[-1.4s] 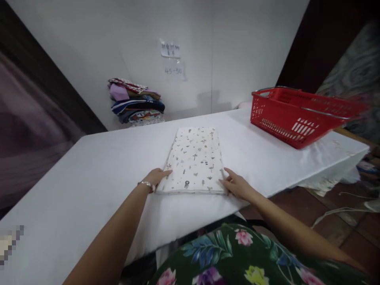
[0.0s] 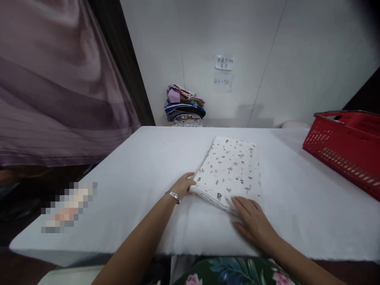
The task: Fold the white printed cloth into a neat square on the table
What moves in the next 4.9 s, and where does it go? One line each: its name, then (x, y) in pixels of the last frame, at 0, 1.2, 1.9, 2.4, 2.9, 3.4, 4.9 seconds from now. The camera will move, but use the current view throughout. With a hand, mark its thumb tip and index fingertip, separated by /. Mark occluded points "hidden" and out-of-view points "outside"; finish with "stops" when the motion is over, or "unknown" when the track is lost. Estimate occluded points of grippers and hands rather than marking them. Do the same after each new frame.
white printed cloth: (230, 171) (232, 186) (231, 189) stops
left hand: (196, 183)/(195, 174) (189, 230)/(209, 214) (208, 167)/(209, 166) (210, 161)/(210, 162) (211, 162)/(209, 162) (208, 161)/(209, 159) (209, 156)/(208, 160)
right hand: (238, 219)/(230, 200) (282, 240)/(260, 225) (209, 156)/(213, 159) (213, 159)/(214, 161) (213, 159)/(214, 160) stops

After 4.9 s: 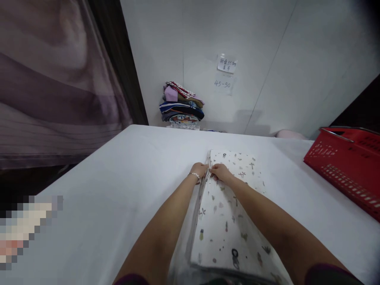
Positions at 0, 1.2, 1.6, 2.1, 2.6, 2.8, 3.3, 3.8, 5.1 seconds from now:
white printed cloth: (228, 207) (228, 206) (228, 207) (231, 206) (230, 204) (230, 202) (231, 202) stops
right hand: (209, 170)/(211, 172) (211, 170)/(212, 170) (209, 170)/(209, 172) (234, 173)/(235, 167) (218, 163)/(220, 155) (214, 161)/(215, 155) (216, 151)/(211, 148) (218, 153)/(216, 152) (212, 151)/(210, 151)

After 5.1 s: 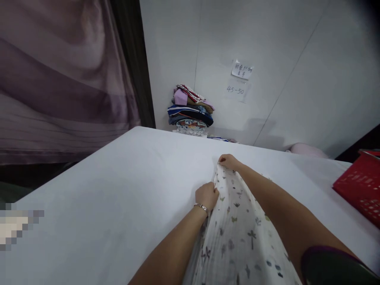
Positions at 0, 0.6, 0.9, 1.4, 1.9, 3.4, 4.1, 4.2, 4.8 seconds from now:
white printed cloth: (242, 233) (242, 233) (243, 233) (244, 233) (244, 233) (229, 221) stops
left hand: (214, 189)/(213, 191) (214, 189)/(214, 191) (215, 189)/(214, 191) (215, 189)/(214, 191) (214, 189)/(214, 191) (201, 184)/(200, 183) (207, 168)/(207, 162) stops
right hand: (220, 164)/(219, 164) (224, 167)/(223, 166) (230, 169)/(228, 168) (223, 168)/(219, 167) (227, 165)/(224, 164) (211, 156)/(210, 154) (208, 156)/(209, 150) (213, 162)/(213, 154) (235, 175)/(237, 167)

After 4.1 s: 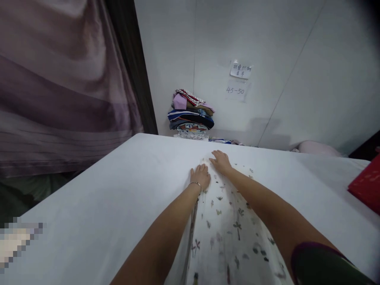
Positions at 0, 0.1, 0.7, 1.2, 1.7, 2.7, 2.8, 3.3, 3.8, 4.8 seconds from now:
left hand: (208, 174)/(209, 167) (208, 174)/(208, 167) (208, 174)/(206, 167) (211, 178)/(206, 168) (202, 215)/(201, 205) (203, 185)/(199, 186) (205, 184)/(200, 185) (202, 183)/(201, 186) (203, 179)/(202, 186) (203, 182)/(198, 184)
right hand: (209, 161)/(210, 155) (214, 167)/(214, 158) (238, 181)/(240, 171) (252, 218)/(249, 198) (265, 278)/(256, 238) outside/(249, 262) outside/(249, 262) unknown

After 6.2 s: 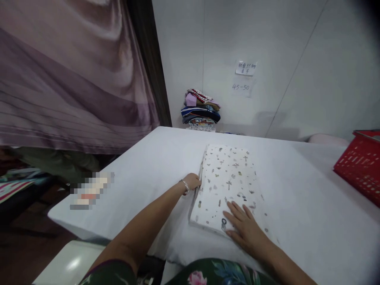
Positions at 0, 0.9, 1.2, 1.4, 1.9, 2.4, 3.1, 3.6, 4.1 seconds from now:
left hand: (200, 186)/(198, 187) (195, 203)/(193, 204) (195, 194)/(196, 192) (213, 202)/(211, 188) (215, 200)/(209, 183) (211, 201)/(208, 184) (189, 205)/(200, 199) (185, 213)/(199, 210) (189, 227)/(204, 211)
right hand: (230, 231)/(224, 211) (221, 249)/(214, 221) (237, 226)/(232, 204) (242, 209)/(243, 193) (240, 179)/(244, 169) (235, 159)/(240, 153) (274, 217)/(264, 203) (272, 238)/(259, 220) (275, 233)/(264, 218)

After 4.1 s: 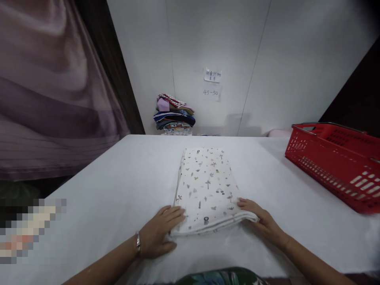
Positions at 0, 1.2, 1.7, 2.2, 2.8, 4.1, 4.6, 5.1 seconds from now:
white printed cloth: (206, 189) (210, 188) (207, 179) (209, 175) (211, 221) (211, 215) (206, 160) (205, 125)
left hand: (171, 240)/(186, 218) (169, 190)/(175, 175) (189, 161)/(188, 161) (186, 159)/(187, 154) outside/(176, 281) (182, 178)/(178, 176) (176, 142)/(174, 130) (180, 124)/(176, 113)
right hand: (250, 220)/(240, 209) (258, 190)/(251, 191) (226, 162)/(225, 162) (233, 162)/(232, 157) (274, 281)/(261, 269) (243, 174)/(245, 155) (239, 144)/(236, 128) (232, 122)/(236, 108)

